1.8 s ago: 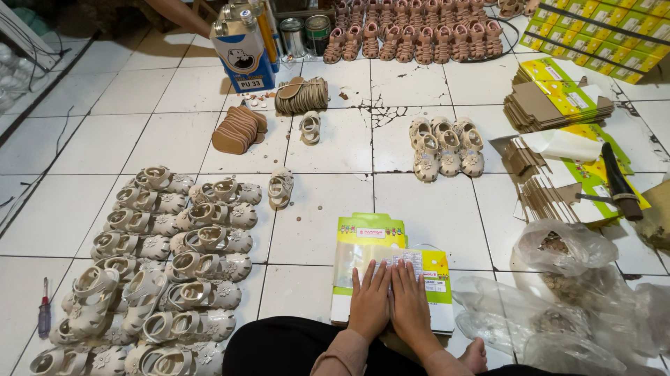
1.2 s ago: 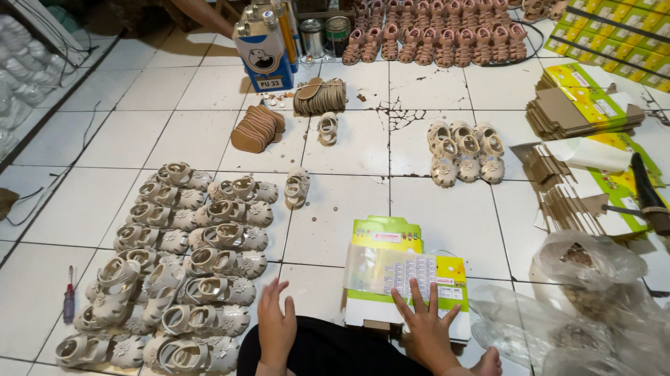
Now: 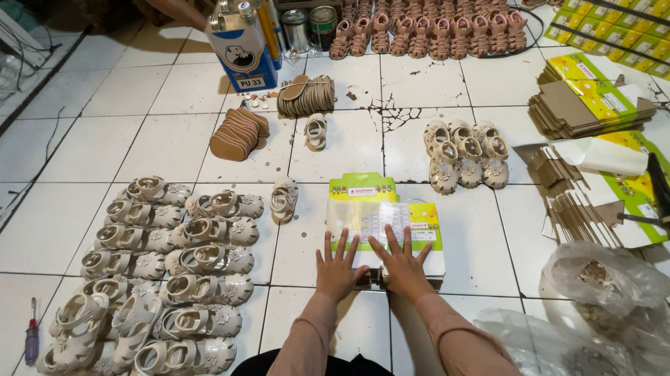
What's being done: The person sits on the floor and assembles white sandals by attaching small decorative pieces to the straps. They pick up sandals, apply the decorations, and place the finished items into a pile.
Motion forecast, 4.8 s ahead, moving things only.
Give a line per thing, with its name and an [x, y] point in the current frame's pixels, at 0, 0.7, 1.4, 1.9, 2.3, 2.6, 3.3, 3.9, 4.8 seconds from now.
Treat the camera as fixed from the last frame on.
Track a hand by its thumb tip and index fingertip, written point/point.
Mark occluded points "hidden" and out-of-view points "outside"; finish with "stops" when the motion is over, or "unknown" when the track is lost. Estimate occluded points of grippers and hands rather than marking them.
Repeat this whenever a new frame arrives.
stack of flat green and yellow shoe boxes: [383, 230] [398, 242] stops
sheet of small stickers: [368, 222] [425, 215] [425, 215] [425, 215] [380, 219] [390, 227] [378, 230] stops
left hand: [370, 266]/[359, 232] [377, 258]/[363, 221] [371, 274]/[359, 239] [362, 285]/[348, 246] [385, 272]/[375, 238] [385, 271]/[377, 240] [385, 271]/[380, 244] [382, 269]/[372, 241] [382, 264]/[370, 236]
right hand: [390, 275]/[369, 235] [383, 279]/[375, 225] [375, 295]/[374, 245] [374, 323]/[364, 263] [390, 285]/[390, 248] [397, 285]/[390, 236] [386, 261]/[389, 233] [385, 260]/[389, 231] [384, 255]/[387, 229]

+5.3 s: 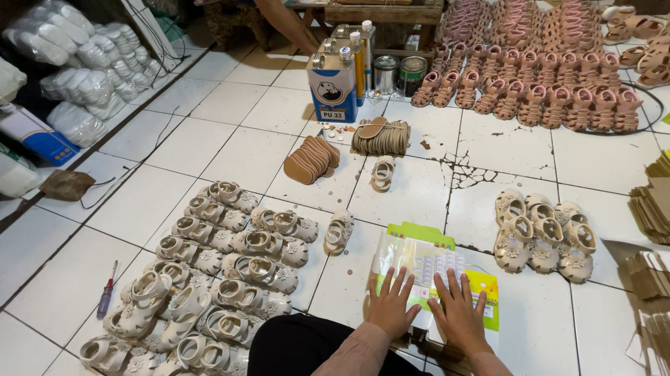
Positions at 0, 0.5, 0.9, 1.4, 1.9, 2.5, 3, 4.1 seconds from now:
white sandal: [513, 245] [513, 245] [513, 245] [513, 245] [522, 250] [518, 263] [543, 248] [349, 309]
left hand: [422, 305]/[414, 270] [421, 306]/[414, 272] [417, 313]/[413, 281] [410, 324]/[407, 290] [399, 340]/[397, 302] [407, 337]/[403, 300] [408, 344]/[408, 307] [468, 351]/[460, 311]
right hand: [427, 298]/[434, 270] [427, 299]/[436, 272] [424, 307]/[433, 281] [501, 285]/[515, 262] [489, 281]/[515, 259] [490, 288]/[519, 274] [523, 278]/[553, 270] [365, 320]/[367, 300]

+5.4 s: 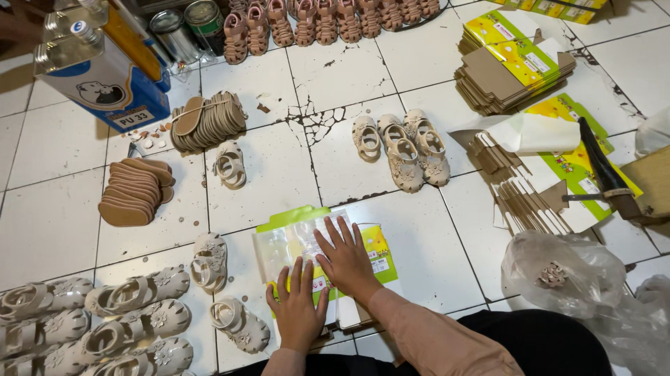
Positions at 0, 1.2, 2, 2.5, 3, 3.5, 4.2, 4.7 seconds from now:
white sandal: [209, 262] [209, 262] [209, 262] [209, 262] [224, 257] [229, 257] [165, 243] [158, 241]
white sandal: [240, 325] [240, 325] [238, 321] [232, 338] stops
left hand: [326, 288]/[310, 264] [311, 280]/[292, 257] [215, 271]/[217, 262] [236, 268]/[235, 260] [239, 273]/[236, 266] [247, 274]/[244, 266] [239, 275]/[227, 271] [208, 293]/[212, 281]
right hand: [317, 257]/[317, 230] [327, 250]/[324, 223] [274, 311]/[266, 293] [256, 282]/[251, 258] [251, 294]/[257, 274] [255, 272]/[263, 264] [204, 227]/[196, 224] [273, 261]/[258, 258]

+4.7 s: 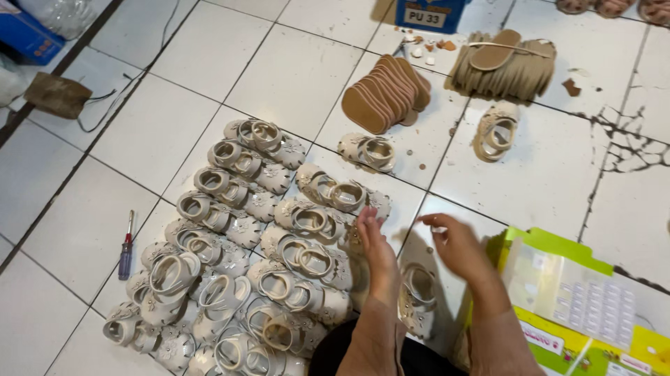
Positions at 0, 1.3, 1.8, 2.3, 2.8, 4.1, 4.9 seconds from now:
white sandal: [418, 297] [422, 231] [424, 228] [425, 227] [432, 224] stops
bunch of white sandals: [333, 207] [333, 207] [333, 207] [333, 207] [338, 203] [564, 279] [668, 359]
left hand: [371, 220]/[370, 209] [374, 207]/[401, 200] [379, 208]/[381, 198] [353, 218]/[349, 206] [313, 242]/[308, 231] [315, 212]/[306, 200] [341, 208]/[338, 200]
right hand: [436, 234]/[422, 220] [443, 251]/[442, 228] [427, 251]/[437, 233] [393, 228]/[394, 205] [330, 228]/[325, 194] [540, 307]/[549, 261] [602, 345]/[629, 312]

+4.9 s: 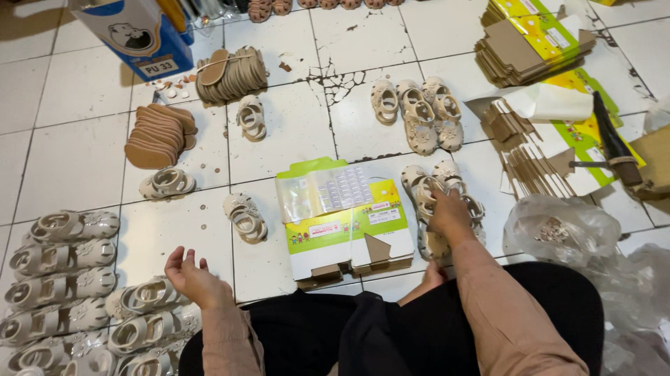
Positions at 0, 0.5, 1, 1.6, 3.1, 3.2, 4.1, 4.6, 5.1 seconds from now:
white sandal: [245, 217] [245, 217] [245, 217] [245, 217] [245, 217] [245, 217] [245, 217] [239, 219] [158, 315]
bunch of white sandals: [152, 329] [152, 329] [152, 329] [181, 334] [525, 188] [524, 188] [505, 195] stops
left hand: [188, 256]/[180, 251] [146, 285]/[138, 280] outside outside [177, 258]/[178, 253] [182, 258]/[182, 252] [180, 263]/[178, 256] [233, 243]/[236, 238] [225, 248]/[230, 244]
right hand: [432, 224]/[433, 192] [417, 196]/[417, 174] [215, 333]/[174, 322] [216, 337]/[183, 354] [506, 184]/[506, 181] [506, 184]/[505, 180] unknown

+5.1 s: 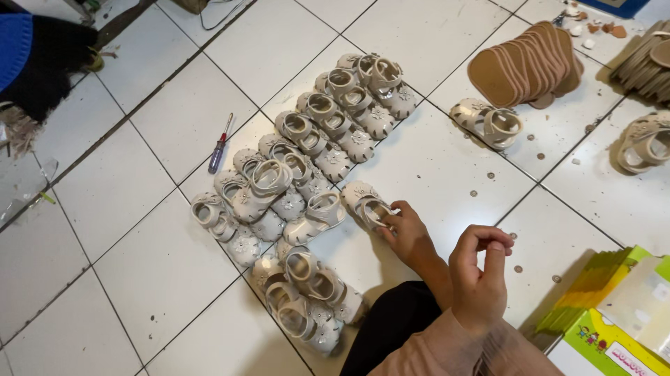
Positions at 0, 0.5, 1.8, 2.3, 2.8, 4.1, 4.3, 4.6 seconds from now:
bunch of white sandals: [308, 298] [308, 298] [300, 281] [520, 267] outside outside outside outside
left hand: [502, 240]/[509, 242] [468, 259]/[477, 259] [342, 219]/[335, 203] [385, 261]/[372, 221] [557, 291]/[566, 269] [551, 330]/[574, 304] [562, 326]/[585, 302] [567, 324]/[589, 298]
right hand: [380, 229]/[382, 221] [349, 248]/[334, 223] [319, 290]/[298, 276] [480, 290]/[471, 261] outside outside outside outside

